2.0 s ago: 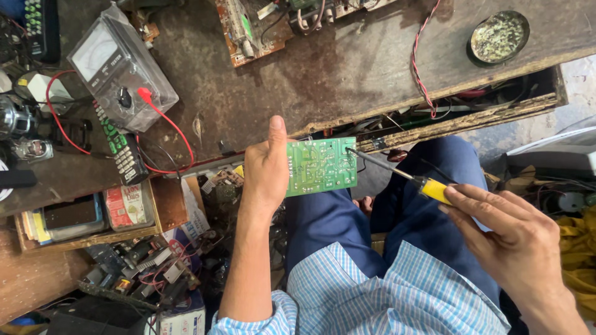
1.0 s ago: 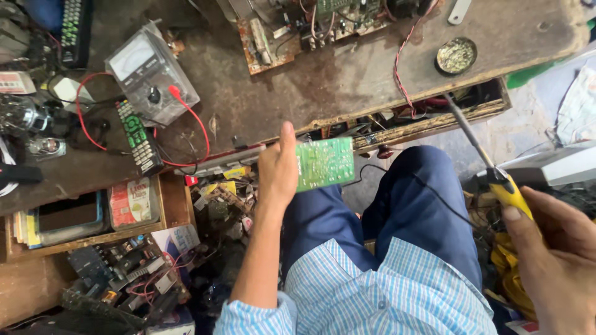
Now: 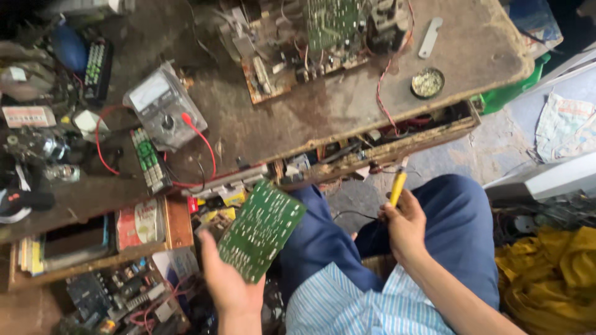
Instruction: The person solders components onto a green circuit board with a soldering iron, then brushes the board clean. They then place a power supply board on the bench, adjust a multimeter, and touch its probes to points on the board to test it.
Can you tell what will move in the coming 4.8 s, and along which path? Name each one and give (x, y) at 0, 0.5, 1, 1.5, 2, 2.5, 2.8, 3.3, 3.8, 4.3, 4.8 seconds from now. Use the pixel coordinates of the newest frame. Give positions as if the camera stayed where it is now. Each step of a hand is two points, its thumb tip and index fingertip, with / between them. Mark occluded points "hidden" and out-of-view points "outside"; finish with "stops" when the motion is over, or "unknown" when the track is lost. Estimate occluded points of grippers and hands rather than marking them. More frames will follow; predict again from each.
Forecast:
green and tan circuit board: (261, 231) (285, 216) (347, 152) (403, 225) (459, 216) (477, 216) (459, 208) (386, 211) (357, 213) (358, 244) (375, 207)
wooden drawer full of tools and wires: (377, 146) (377, 146) (377, 146) (377, 146) (377, 146) (374, 145) (382, 161) (389, 162) stops
left hand: (201, 236)/(233, 214) (237, 215)/(267, 206) (294, 160)/(323, 140) (364, 246)/(367, 208) (413, 240)/(401, 202) (344, 170)/(340, 159) (358, 208)/(353, 201) (339, 220)/(346, 206) (348, 213)/(341, 196) (379, 219)/(374, 217) (307, 208)/(322, 193)
right hand: (386, 201)/(395, 183) (344, 144)/(346, 133) (386, 177)/(388, 166) (387, 285)/(397, 209) (469, 259)/(448, 215) (539, 249)/(444, 202) (520, 234)/(414, 215) (436, 216)/(359, 223) (428, 209)/(374, 206) (415, 225)/(392, 225) (430, 217)/(411, 208)

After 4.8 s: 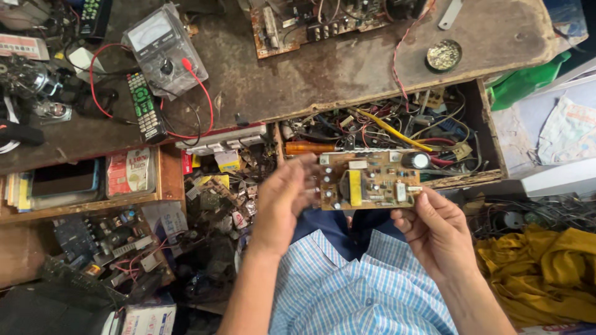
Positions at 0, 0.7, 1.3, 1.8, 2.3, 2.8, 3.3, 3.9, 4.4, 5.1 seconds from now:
green and tan circuit board: (370, 181) (369, 180) (358, 183) (367, 194) (361, 189) (364, 172) (356, 179) (362, 178) (359, 171) (339, 169)
left hand: (299, 169)/(317, 158) (319, 186)/(331, 169) (309, 188)/(321, 171) (328, 241)/(327, 170) (355, 233)/(343, 162) (362, 213)/(346, 148) (354, 220)/(340, 163) (352, 214)/(336, 149) (291, 161)/(322, 140) (275, 166)/(301, 151)
right hand: (424, 196)/(406, 186) (430, 189)/(411, 176) (398, 177)/(407, 145) (413, 187)/(414, 163) (405, 189)/(406, 169) (456, 271)/(485, 243) (444, 281)/(479, 248) (400, 231)/(419, 155) (422, 165)/(390, 170) (447, 133)/(405, 144)

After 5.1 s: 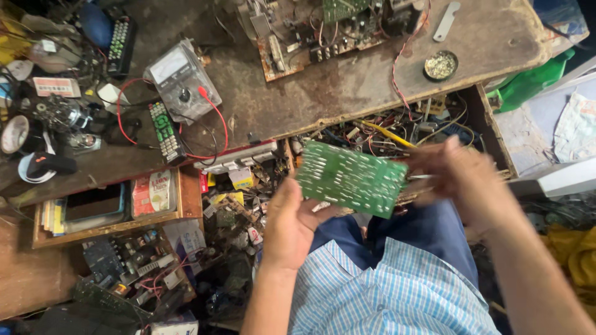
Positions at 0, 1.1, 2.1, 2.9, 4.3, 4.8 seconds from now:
green and tan circuit board: (351, 180) (375, 177) (397, 174) (403, 175) (399, 182) (399, 183)
yellow toothbrush: (395, 138) (471, 150) (450, 187) (401, 196) (405, 209) (462, 176)
left hand: (290, 180)/(314, 165) (326, 169)/(363, 161) (354, 164)/(374, 162) (358, 164)/(381, 167) (352, 170)/(388, 165) (355, 171)/(388, 164)
right hand: (453, 140)/(414, 152) (482, 173)/(486, 159) (455, 222)/(463, 200) (419, 222)/(416, 199) (427, 233)/(424, 212) (466, 205)/(464, 194)

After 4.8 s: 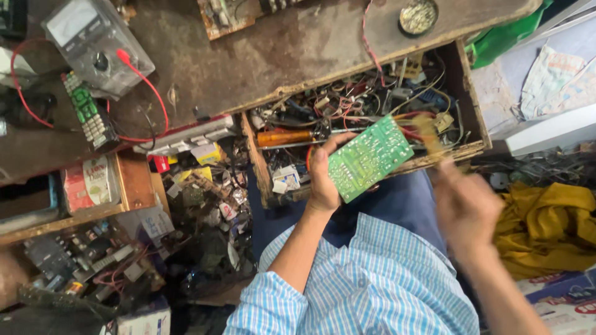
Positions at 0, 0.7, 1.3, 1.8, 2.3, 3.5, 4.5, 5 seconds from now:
yellow toothbrush: (435, 149) (414, 164) (411, 143) (366, 178) (354, 186) (423, 161) (437, 157) (461, 135)
left hand: (320, 148)/(357, 138) (319, 148)/(355, 137) (321, 146)/(358, 137) (310, 138)/(363, 136) (323, 141)/(365, 136) (322, 141)/(361, 136) (321, 145)/(361, 139) (321, 149)/(361, 142)
right hand: (439, 179)/(437, 168) (416, 198)/(413, 189) (412, 180)/(413, 161) (390, 208)/(382, 188) (382, 212)/(374, 191) (428, 192)/(426, 198) (440, 185)/(439, 178) (468, 163)/(465, 155)

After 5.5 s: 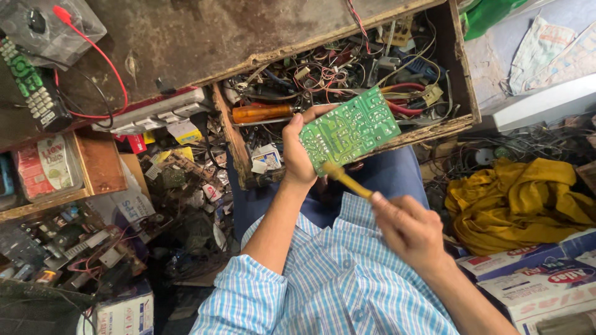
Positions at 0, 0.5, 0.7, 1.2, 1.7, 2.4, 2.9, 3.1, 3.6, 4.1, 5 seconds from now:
green and tan circuit board: (349, 132) (348, 124) (348, 124) (349, 123) (347, 120) (353, 118) (352, 122) (348, 128) (350, 133) stops
yellow toothbrush: (355, 186) (462, 135) (421, 138) (406, 122) (351, 169) (446, 162) (394, 122) (357, 162) (423, 107) (383, 130) (369, 160)
left hand: (297, 114)/(336, 108) (297, 104)/(332, 102) (298, 102)/(333, 102) (299, 100)/(331, 101) (298, 98)/(326, 103) (313, 80)/(335, 116) (302, 100)/(337, 102) (292, 118)/(332, 106) (295, 126)/(334, 109) stops
right hand: (384, 211)/(381, 190) (468, 166)/(465, 150) (436, 168)/(438, 151) (406, 162)/(405, 143) (382, 195)/(375, 176) (473, 201)/(475, 177) (415, 162)/(415, 143) (389, 191)/(381, 167) (427, 146)/(427, 132) (383, 177)/(379, 156) (388, 187)/(384, 169)

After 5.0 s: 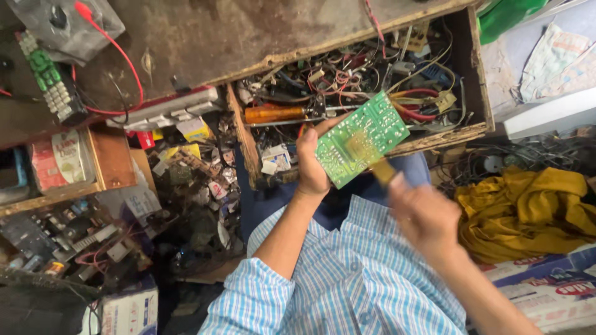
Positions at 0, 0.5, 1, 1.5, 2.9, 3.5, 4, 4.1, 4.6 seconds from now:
yellow toothbrush: (380, 167) (419, 146) (371, 178) (352, 177) (352, 190) (361, 197) (359, 200) (396, 168) (449, 129)
right hand: (398, 194)/(395, 176) (414, 187)/(412, 180) (396, 195)/(397, 198) (386, 186)/(385, 178) (389, 199)/(388, 189) (401, 196)/(401, 196) (391, 211)/(387, 199) (416, 192)/(418, 202) (440, 171)/(440, 167)

